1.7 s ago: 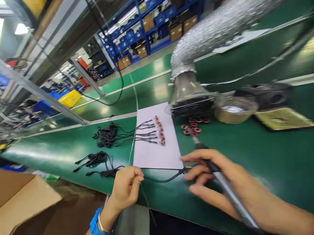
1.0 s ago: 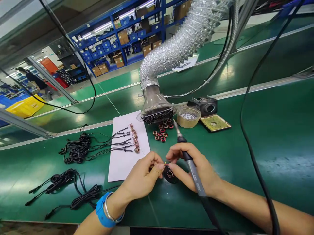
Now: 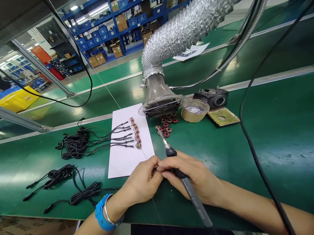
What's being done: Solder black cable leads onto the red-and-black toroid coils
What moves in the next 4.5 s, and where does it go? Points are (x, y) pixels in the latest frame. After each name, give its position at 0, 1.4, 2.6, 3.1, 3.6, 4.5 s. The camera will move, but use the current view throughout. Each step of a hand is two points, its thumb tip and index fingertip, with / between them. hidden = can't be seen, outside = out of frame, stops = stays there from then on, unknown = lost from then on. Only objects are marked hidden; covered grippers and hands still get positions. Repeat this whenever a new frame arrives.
soldering iron: (185, 181) (191, 185) (245, 182) (243, 184) (247, 197) (256, 195)
bundled black cable: (86, 194) (93, 189) (96, 189) (97, 187) stops
left hand: (163, 170)/(164, 175) (168, 169)/(167, 175) (167, 170)/(168, 176) (169, 170)/(169, 177) stops
right hand: (169, 172)/(162, 167) (177, 175)/(167, 173) (212, 174)/(205, 172) (211, 179)/(203, 172) (214, 190)/(202, 180) (220, 186)/(209, 170)

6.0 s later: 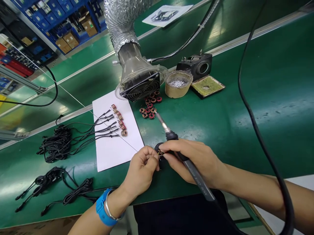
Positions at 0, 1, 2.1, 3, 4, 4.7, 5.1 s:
soldering iron: (189, 164) (241, 181) (251, 185) (187, 171) (188, 171) (249, 168) (248, 173)
bundled black cable: (78, 191) (81, 192) (81, 193) (78, 194) (82, 194) (90, 191) (91, 190)
left hand: (159, 154)/(158, 162) (157, 155)/(157, 161) (157, 155)/(157, 161) (158, 154)/(159, 163) (167, 155)/(162, 161) (162, 148)/(161, 155) (163, 148)/(161, 155)
right hand: (171, 154)/(162, 152) (205, 174)/(193, 166) (207, 171)/(198, 158) (168, 159)/(159, 153) (171, 161)/(158, 154) (210, 161)/(199, 150) (209, 167)/(200, 160)

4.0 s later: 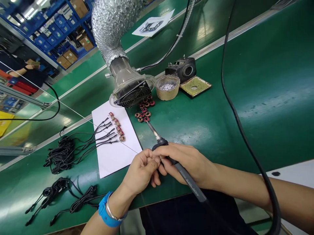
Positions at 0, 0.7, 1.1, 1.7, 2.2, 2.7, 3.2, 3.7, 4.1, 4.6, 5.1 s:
soldering iron: (181, 170) (229, 161) (229, 165) (231, 169) (230, 170) (233, 169) (234, 169) (234, 166) (235, 160) (202, 114) (182, 160)
bundled black cable: (84, 199) (91, 196) (93, 195) (93, 195) (94, 194) (94, 193) (95, 193) (97, 192) (95, 194) (88, 198) (85, 198)
left hand: (162, 156)/(159, 163) (158, 150)/(158, 157) (158, 150)/(158, 157) (159, 150)/(158, 158) (160, 150)/(159, 158) (160, 150)/(159, 158) (158, 149)/(158, 158) (156, 149)/(157, 156) (155, 149)/(155, 157) (159, 160)/(153, 157) (158, 163)/(156, 151)
right hand: (166, 161)/(152, 155) (197, 158)/(185, 148) (197, 163)/(188, 158) (203, 165)/(189, 158) (200, 167)/(188, 160) (205, 167)/(190, 160) (204, 165)/(190, 157) (201, 163)/(191, 155) (201, 156)/(191, 147) (183, 111)/(173, 106) (164, 153)/(159, 153)

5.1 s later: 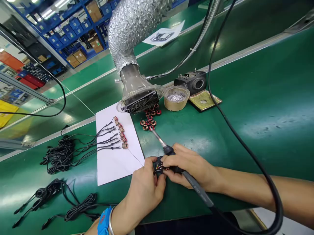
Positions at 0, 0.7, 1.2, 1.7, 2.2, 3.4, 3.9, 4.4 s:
soldering iron: (189, 178) (191, 167) (192, 163) (193, 171) (193, 173) (191, 173) (192, 171) (196, 171)
bundled black cable: (81, 208) (80, 211) (76, 213) (78, 209) stops
red-and-black toroid coil: (164, 166) (170, 166) (174, 166) hidden hidden (176, 169) (177, 170) (178, 167)
left hand: (160, 176)/(159, 162) (159, 171)/(158, 173) (160, 175)/(163, 174) (162, 179)/(167, 176) (163, 179)/(168, 177) (163, 179)/(167, 176) (163, 177)/(164, 176) (165, 179)/(167, 176)
right hand: (168, 167)/(164, 167) (172, 169)/(167, 156) (170, 168)/(165, 158) (173, 170)/(162, 163) (171, 170)/(161, 164) (174, 174)/(160, 161) (174, 177)/(162, 163) (172, 172)/(163, 161)

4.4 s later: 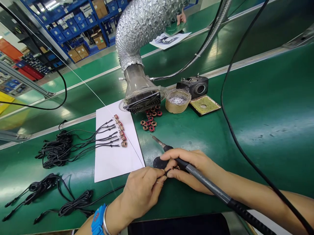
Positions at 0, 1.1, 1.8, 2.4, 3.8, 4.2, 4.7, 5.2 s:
soldering iron: (194, 172) (195, 181) hidden hidden (179, 155) (200, 153) (201, 165) (182, 172)
bundled black cable: (77, 202) (76, 204) (74, 212) (70, 185) (71, 162) (83, 155) stops
red-and-black toroid coil: (177, 167) hidden hidden hidden (126, 151) stops
red-and-black toroid coil: hidden hidden hidden hidden hidden (143, 126) (158, 163) (159, 163)
thin solder wire: (136, 153) (135, 151) (95, 117) (48, 142) hidden hidden hidden hidden
left hand: (163, 178)/(165, 176) (161, 177)/(164, 176) (157, 185)/(157, 181) (38, 210)/(45, 195) (114, 151)/(117, 146) (145, 132)/(140, 128) (158, 163)/(155, 159) (160, 168)/(156, 162)
right hand: (171, 172)/(163, 161) (174, 173)/(166, 174) unknown

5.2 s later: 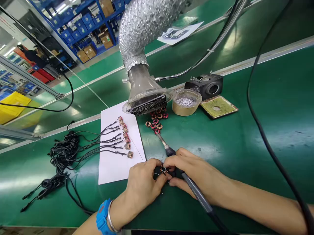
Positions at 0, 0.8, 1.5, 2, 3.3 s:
soldering iron: (189, 181) (189, 181) (190, 186) (187, 172) (185, 188)
red-and-black toroid coil: (164, 170) (164, 172) (159, 175) (160, 176) hidden
left hand: (165, 175)/(161, 167) (156, 173)/(168, 177) (166, 179)/(166, 186) (164, 180)/(159, 169) (157, 170)/(158, 179)
right hand: (176, 178)/(168, 171) (175, 177)/(168, 170) (173, 176)/(165, 176) (168, 166)/(161, 162) (170, 174)/(157, 174)

